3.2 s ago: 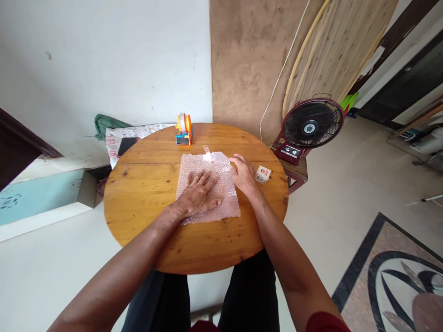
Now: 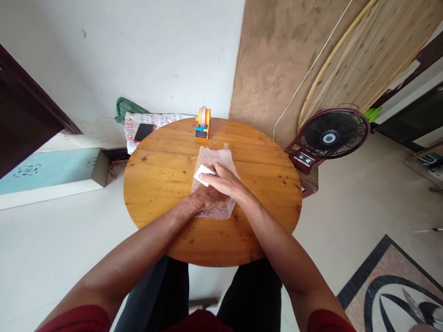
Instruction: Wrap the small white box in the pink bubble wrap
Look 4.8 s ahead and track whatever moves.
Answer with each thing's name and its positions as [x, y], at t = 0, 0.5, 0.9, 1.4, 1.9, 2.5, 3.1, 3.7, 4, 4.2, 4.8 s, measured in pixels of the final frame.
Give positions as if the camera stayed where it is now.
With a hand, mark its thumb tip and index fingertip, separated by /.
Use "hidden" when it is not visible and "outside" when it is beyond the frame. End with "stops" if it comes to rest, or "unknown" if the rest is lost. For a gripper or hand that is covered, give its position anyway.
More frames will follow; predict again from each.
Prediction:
small white box with red print: [204, 174] [234, 178] [227, 184] [228, 186] [230, 180] [225, 184] stops
right hand: [202, 176]/[211, 176] [231, 177]/[232, 174] [226, 192]/[225, 175] [230, 193]/[227, 178] [232, 189]/[230, 173] [227, 192]/[227, 175] [226, 191]/[225, 178] [228, 190]/[225, 176] [228, 191]/[225, 177] [228, 192]/[226, 175] [232, 191]/[227, 177]

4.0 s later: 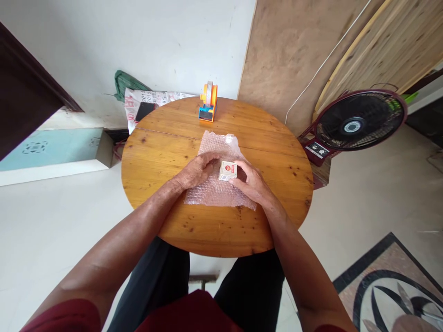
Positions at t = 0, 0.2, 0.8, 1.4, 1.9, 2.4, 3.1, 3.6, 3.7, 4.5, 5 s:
pink bubble wrap sheet: [220, 172] [221, 173] [225, 172] [229, 161] [228, 163] [227, 166] [225, 164] stops
left hand: [217, 165]/[223, 160] [214, 163]/[218, 154] [216, 198]/[219, 196] [226, 168]/[223, 170] [231, 169]/[224, 172] [230, 170]/[226, 174] [231, 171]/[224, 171] [228, 169]/[222, 168] [224, 171]/[220, 167] [219, 172]/[202, 172] [218, 174]/[213, 172]
right hand: [232, 180]/[230, 165] [233, 181]/[231, 163] [236, 180]/[232, 164] [241, 177]/[240, 162] [239, 172]/[239, 173] [241, 171]/[243, 175] [244, 169]/[244, 162] [231, 175]/[226, 177] [231, 175]/[227, 178] [233, 176]/[226, 175] [234, 176]/[223, 174]

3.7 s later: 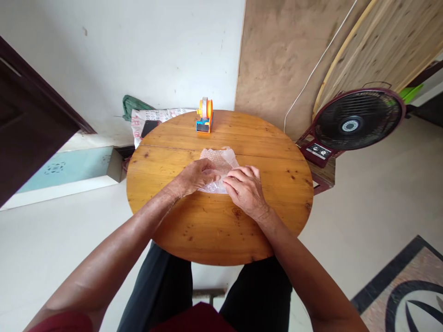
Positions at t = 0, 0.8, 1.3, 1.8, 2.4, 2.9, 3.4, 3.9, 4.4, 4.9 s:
pink bubble wrap sheet: [219, 171] [216, 171] [218, 170] [226, 169] [228, 169] [231, 170] [233, 169] [231, 169] [230, 168] [227, 166]
left hand: [219, 179]/[216, 175] [215, 179]/[199, 181] [215, 181]/[210, 181] unknown
right hand: [225, 182]/[223, 185] [228, 182]/[222, 182] [229, 183]/[219, 181] [229, 183]/[223, 182] [236, 180]/[232, 172] [244, 176]/[241, 171] [242, 179]/[245, 184] [240, 178]/[244, 182] [237, 173]/[241, 166] [232, 171]/[236, 154]

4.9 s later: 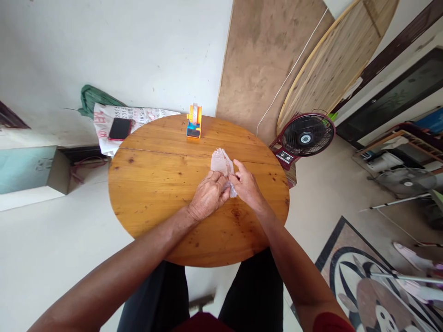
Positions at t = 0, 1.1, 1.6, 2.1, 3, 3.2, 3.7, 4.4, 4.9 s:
left hand: [227, 188]/[229, 183] [229, 186]/[224, 188] [234, 189]/[225, 188] [227, 190]/[224, 188] [226, 190]/[225, 187] [226, 190]/[227, 184] [226, 190]/[228, 183] [226, 190]/[233, 173] [227, 190]/[233, 175]
right hand: [230, 176]/[232, 161] [234, 181]/[224, 168] [228, 183]/[229, 178] [234, 183]/[227, 171] [234, 173]/[235, 173] [232, 172]/[233, 174] [232, 173]/[233, 174] [227, 174]/[227, 178] [229, 173]/[227, 177]

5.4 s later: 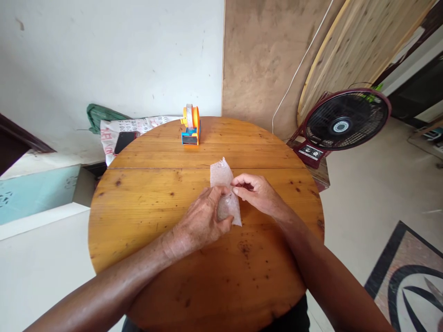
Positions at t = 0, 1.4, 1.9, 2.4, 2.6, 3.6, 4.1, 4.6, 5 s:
pink bubble wrap sheet: [224, 192] [226, 192] [225, 192] [225, 191] [226, 190] [226, 202] [228, 216] [228, 227] [225, 224]
left hand: [227, 217]/[230, 196] [229, 218]/[235, 205] [229, 217]/[234, 203] [230, 217]/[231, 210] [230, 217]/[232, 210] [229, 215]/[214, 182] [223, 217]/[222, 211] [219, 224]/[227, 217] [218, 226]/[230, 214]
right hand: [234, 190]/[231, 189] [225, 178]/[230, 172] [225, 177]/[233, 178] [224, 174]/[230, 173] [225, 175]/[232, 172] [231, 206]/[243, 202] [235, 221]/[232, 224] [238, 228]/[226, 229] [236, 229]/[223, 224]

